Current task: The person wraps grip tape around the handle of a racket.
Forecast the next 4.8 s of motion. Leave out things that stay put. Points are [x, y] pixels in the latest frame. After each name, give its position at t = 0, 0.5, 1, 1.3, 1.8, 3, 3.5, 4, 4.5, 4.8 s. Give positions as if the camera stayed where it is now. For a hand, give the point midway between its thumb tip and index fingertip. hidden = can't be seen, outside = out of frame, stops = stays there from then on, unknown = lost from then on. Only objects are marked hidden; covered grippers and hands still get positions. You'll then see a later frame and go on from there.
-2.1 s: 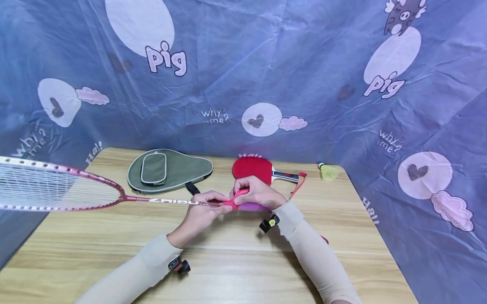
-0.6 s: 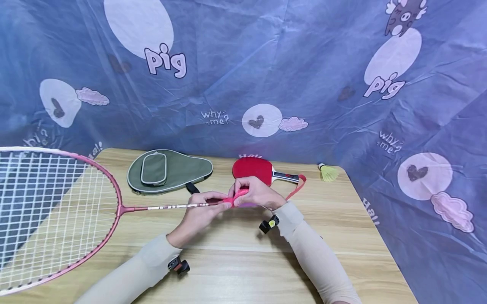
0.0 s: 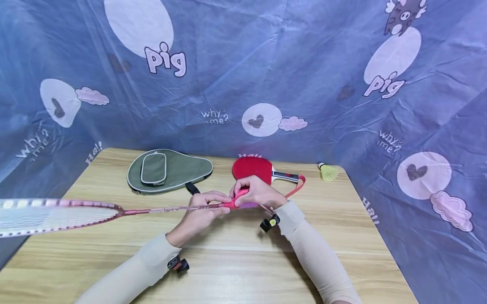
pink and white badminton racket: [123, 213] [125, 216] [122, 215] [117, 204] [118, 175] [140, 151] [150, 145] [135, 153] [138, 154] [135, 164]
pink-red grip tape: [241, 194] [242, 195] [241, 196] [239, 193] [237, 190] [239, 194] [251, 212] [257, 210] stops
left hand: [234, 208] [236, 211] [235, 202] [232, 200] [229, 195] [234, 196] [231, 200] [231, 197] stops

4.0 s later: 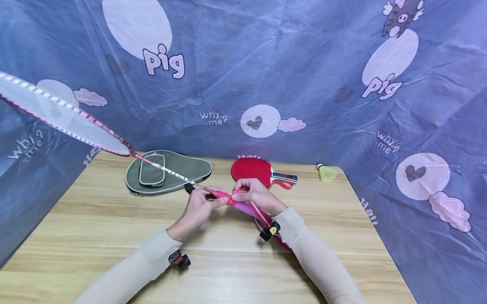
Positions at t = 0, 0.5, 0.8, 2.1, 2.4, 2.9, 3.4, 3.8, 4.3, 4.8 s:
pink and white badminton racket: [134, 154] [136, 155] [134, 165] [154, 168] [158, 165] [151, 165] [149, 168] [148, 174] [149, 168] [147, 170]
pink-red grip tape: [256, 210] [257, 210] [260, 211] [271, 209] stops
left hand: [230, 198] [231, 199] [233, 198] [250, 198] stops
right hand: [237, 198] [238, 197] [239, 196] [258, 196] [259, 197] [257, 197] [257, 194] stops

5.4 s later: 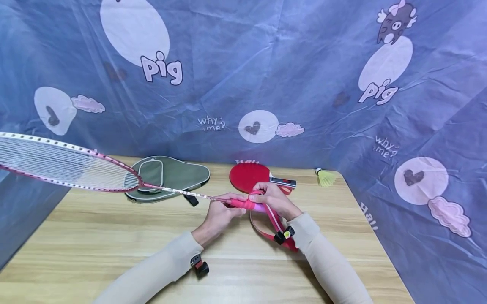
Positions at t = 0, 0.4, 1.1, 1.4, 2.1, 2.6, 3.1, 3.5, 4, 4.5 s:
pink and white badminton racket: [142, 184] [140, 180] [140, 188] [139, 193] [145, 178] [139, 183] [137, 186] [135, 191] [136, 199] [135, 201]

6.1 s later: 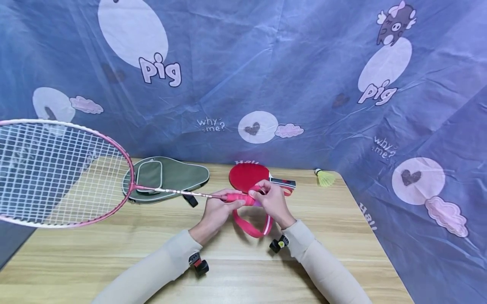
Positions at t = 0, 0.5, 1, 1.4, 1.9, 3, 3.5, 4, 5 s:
pink and white badminton racket: [134, 187] [133, 194] [132, 197] [137, 182] [138, 176] [133, 185] [131, 193] [129, 197] [132, 190]
pink-red grip tape: [257, 234] [258, 230] [258, 227] [258, 227] [258, 225] [255, 221] [257, 220] [257, 218] [258, 214]
left hand: [247, 199] [249, 203] [250, 208] [244, 213] [246, 205] [246, 198] [248, 203] [248, 207] [247, 199]

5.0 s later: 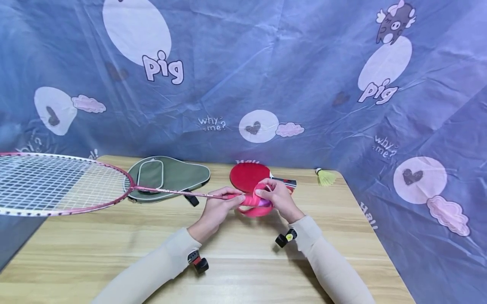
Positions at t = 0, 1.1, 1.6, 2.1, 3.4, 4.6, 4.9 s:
pink and white badminton racket: [134, 187] [135, 188] [138, 170] [137, 177] [139, 187] [140, 174] [138, 176]

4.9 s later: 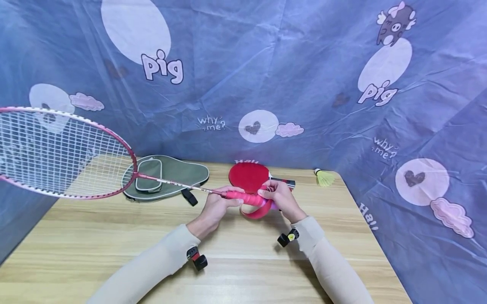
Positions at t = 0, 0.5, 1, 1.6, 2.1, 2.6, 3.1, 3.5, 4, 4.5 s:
pink and white badminton racket: [137, 175] [133, 173] [137, 161] [136, 164] [135, 161] stops
pink-red grip tape: [262, 212] [262, 213] [262, 212] [268, 217] [274, 220] stops

